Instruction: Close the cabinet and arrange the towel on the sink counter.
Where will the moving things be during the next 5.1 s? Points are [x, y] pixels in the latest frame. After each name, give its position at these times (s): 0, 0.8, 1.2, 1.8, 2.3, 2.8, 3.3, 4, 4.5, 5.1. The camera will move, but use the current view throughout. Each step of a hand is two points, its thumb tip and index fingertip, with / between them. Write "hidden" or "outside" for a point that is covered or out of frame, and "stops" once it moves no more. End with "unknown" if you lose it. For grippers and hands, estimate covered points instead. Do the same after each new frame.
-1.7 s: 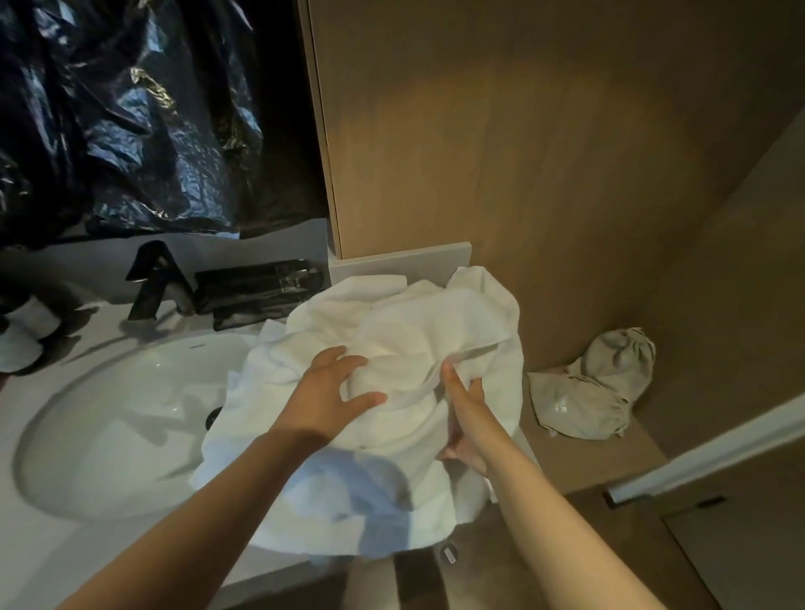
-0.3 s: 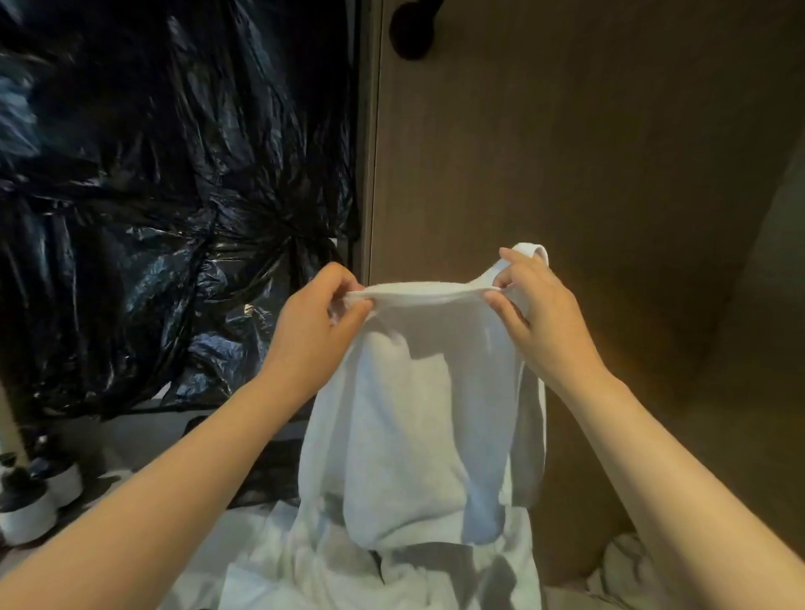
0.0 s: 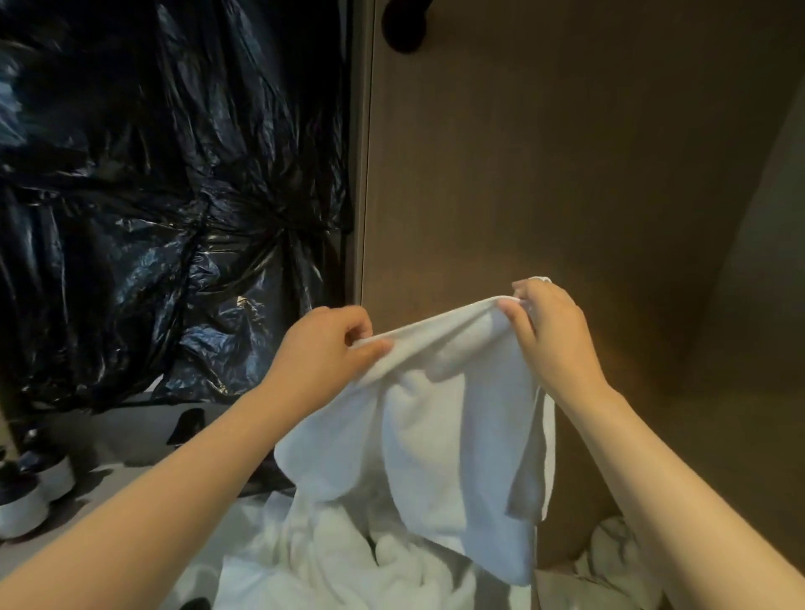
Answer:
white hand towel: [428, 421] [404, 511] [390, 541] [400, 526] [399, 495] [422, 446] [401, 444] [409, 454] [400, 458] [426, 465]
left hand: [387, 341]/[363, 350] [404, 431]/[397, 440] [373, 454]/[366, 462] [350, 480]/[326, 495] [295, 380]/[300, 389] [284, 329]/[289, 346] [347, 297]/[345, 308] [391, 301]/[393, 308] [351, 301]/[351, 306] [438, 344]/[430, 348]
right hand: [500, 299]/[506, 301] [435, 442]/[423, 416] [416, 470]/[411, 466] [475, 403]/[483, 431] [491, 435]/[484, 445] [489, 318]/[480, 338] [450, 281]/[457, 316] [455, 324]/[449, 332] [502, 342]/[486, 362] [447, 294]/[448, 325]

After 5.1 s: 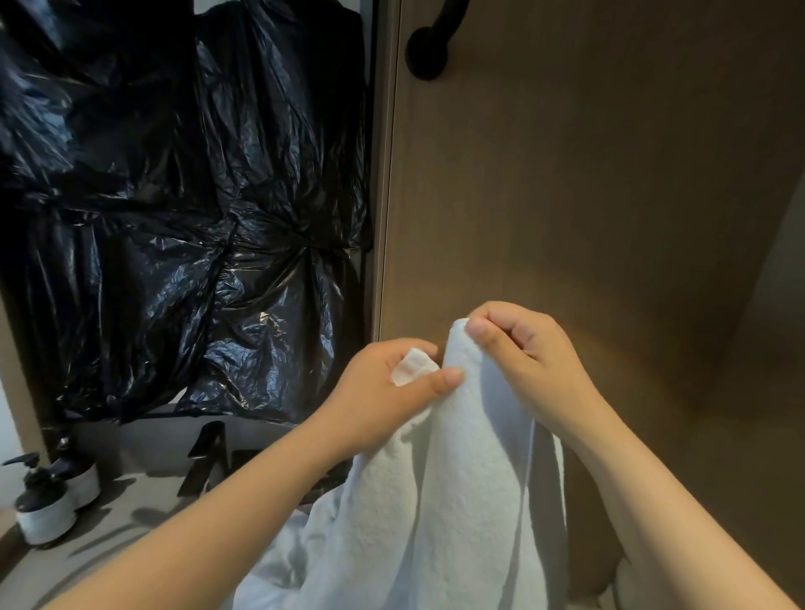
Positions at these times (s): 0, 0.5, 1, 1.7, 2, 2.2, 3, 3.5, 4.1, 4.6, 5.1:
white hand towel: [447, 491] [424, 471] [409, 459] [428, 504] [414, 496] [424, 487] outside outside outside outside outside
left hand: [459, 367]/[450, 371] [421, 309]/[421, 323] [368, 285]/[372, 303] [450, 381]/[448, 389] [402, 337]/[405, 353] [397, 326]/[402, 342] [407, 482]/[374, 451] [369, 495]/[376, 483] [425, 493]/[444, 487] [435, 508]/[459, 497] [437, 507]/[453, 505]
right hand: [468, 317]/[469, 349] [467, 357]/[460, 358] [496, 388]/[499, 413] [477, 336]/[476, 362] [510, 390]/[517, 410] [547, 363]/[557, 406] [495, 490]/[481, 501] [471, 524]/[465, 508] [480, 497]/[469, 500] [466, 498]/[458, 501] [462, 493]/[451, 487]

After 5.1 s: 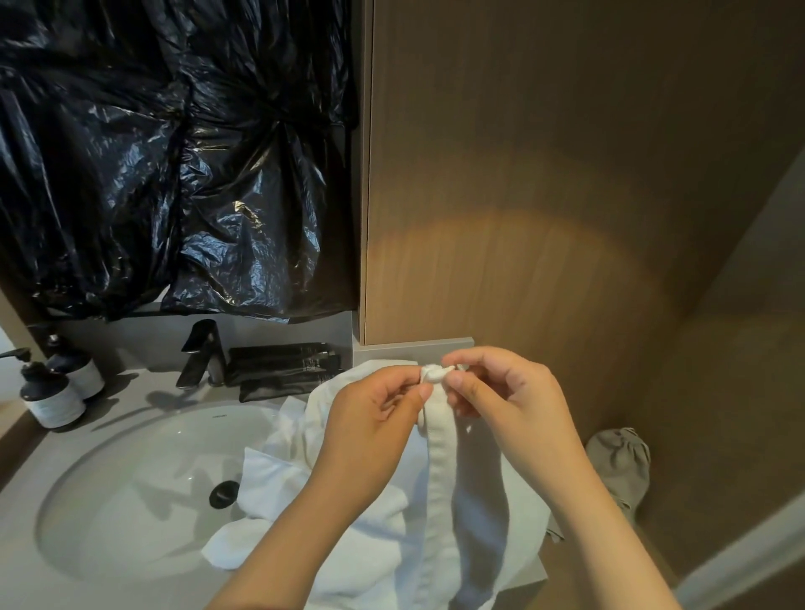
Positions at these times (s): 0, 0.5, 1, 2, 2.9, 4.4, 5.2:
white hand towel: [421, 503] [409, 436] [357, 392] [356, 376] [457, 275] [408, 395] [426, 392]
left hand: [425, 386]/[441, 384] [386, 280]/[414, 282] [343, 160]/[365, 170] [341, 117]/[358, 122] [280, 75]/[292, 90] [432, 292]/[441, 288] [444, 316]/[423, 343]
right hand: [451, 373]/[440, 367] [432, 303]/[412, 309] [415, 298]/[412, 303] [462, 376]/[465, 396] [623, 124]/[634, 120] [450, 296]/[444, 306] [483, 248]/[477, 260]

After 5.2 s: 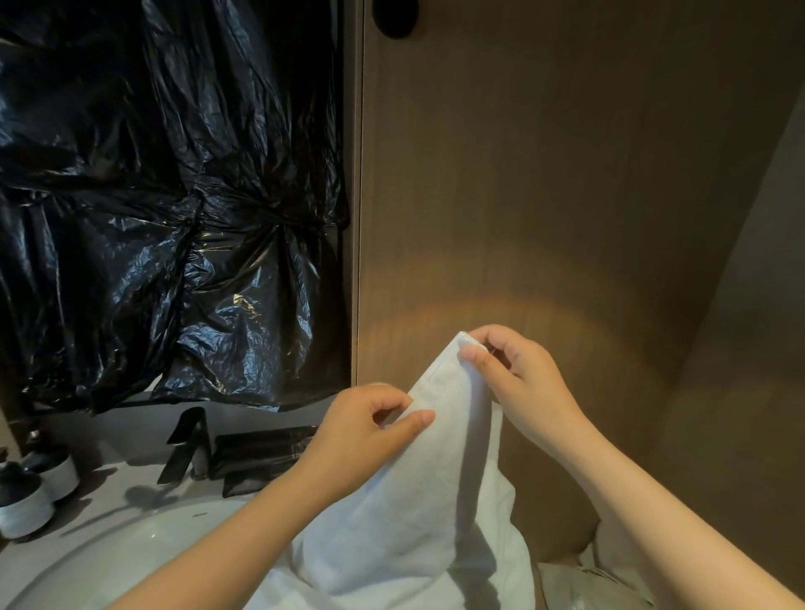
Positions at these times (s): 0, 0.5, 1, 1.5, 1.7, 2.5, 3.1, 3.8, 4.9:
white hand towel: [415, 491] [453, 444] [477, 370] [470, 377] [473, 375] [435, 428] [388, 512] [395, 514] [401, 523]
left hand: [429, 409]/[411, 438] [408, 390]/[393, 420] [359, 306]/[332, 337] [343, 274]/[331, 297] [350, 273]/[344, 285] [383, 288]/[370, 302] [442, 405]/[431, 425] [402, 456]/[399, 459] [414, 469]/[407, 465]
right hand: [462, 344]/[457, 355] [531, 246]/[526, 265] [590, 197]/[580, 224] [614, 210]/[608, 245] [625, 225]/[618, 256] [572, 292]/[604, 274] [443, 449]/[431, 444] [445, 437]/[440, 430] [448, 423]/[451, 442]

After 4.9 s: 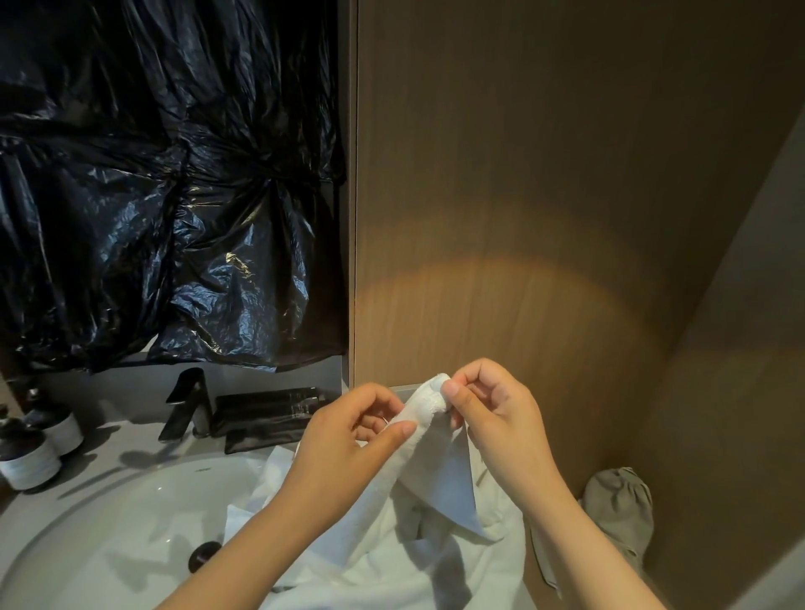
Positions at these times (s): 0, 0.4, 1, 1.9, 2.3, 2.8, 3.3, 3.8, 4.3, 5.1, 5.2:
white hand towel: [396, 478] [399, 481] [453, 413] [446, 332] [437, 338] [458, 342] [430, 464] [418, 504] [400, 530] [390, 542] [388, 543]
left hand: [410, 426]/[403, 422] [412, 425]/[403, 431] [383, 423]/[345, 447] [309, 210]/[303, 208] [301, 190]/[289, 194] [313, 161]/[314, 166] [362, 328]/[360, 338] [395, 396]/[399, 398] [400, 427]/[408, 410] [395, 438]/[407, 423] [389, 442]/[405, 423]
right hand: [445, 381]/[449, 400] [442, 376]/[432, 378] [527, 242]/[512, 251] [608, 180]/[596, 184] [613, 187]/[607, 185] [655, 156]/[651, 143] [552, 344]/[548, 338] [499, 399]/[482, 390] [423, 432]/[416, 414] [417, 439]/[421, 420] [416, 439]/[427, 424]

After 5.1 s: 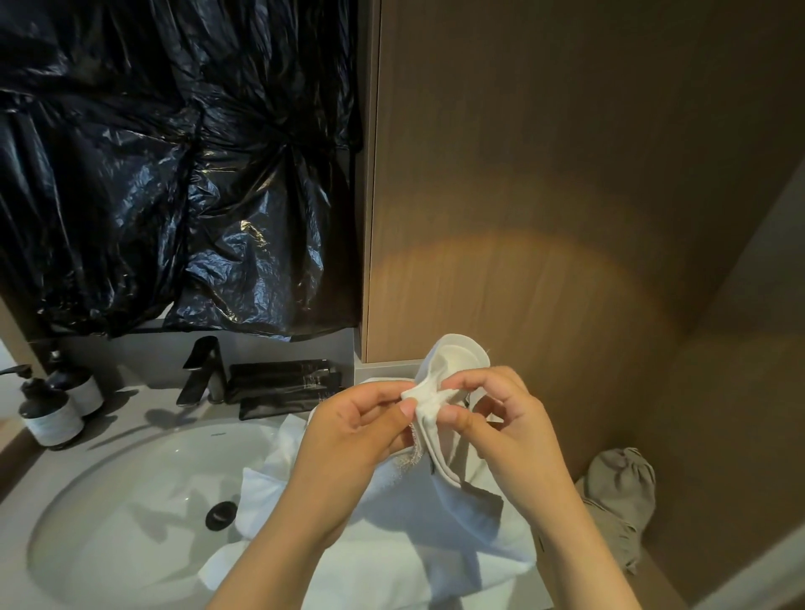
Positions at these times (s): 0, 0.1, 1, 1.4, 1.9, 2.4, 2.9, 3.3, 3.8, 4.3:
white hand towel: [409, 503] [407, 504] [408, 508] [403, 505] [390, 474] [376, 345] [362, 413] [372, 442] [383, 447] [375, 414]
left hand: [415, 404]/[428, 390] [409, 408]/[425, 390] [420, 433]/[418, 392] [397, 428]/[402, 400] [366, 363]/[377, 341] [322, 177]/[331, 145] [346, 298]/[362, 273] [379, 341]/[394, 315] [373, 344]/[389, 320] [354, 302]/[367, 277]
right hand: [436, 407]/[440, 389] [434, 407]/[446, 392] [432, 410]/[430, 404] [477, 393]/[463, 417] [465, 382]/[470, 398] [511, 217]/[499, 246] [483, 409]/[480, 410] [482, 464]/[468, 454] [482, 447]/[479, 453] [495, 418]/[502, 409]

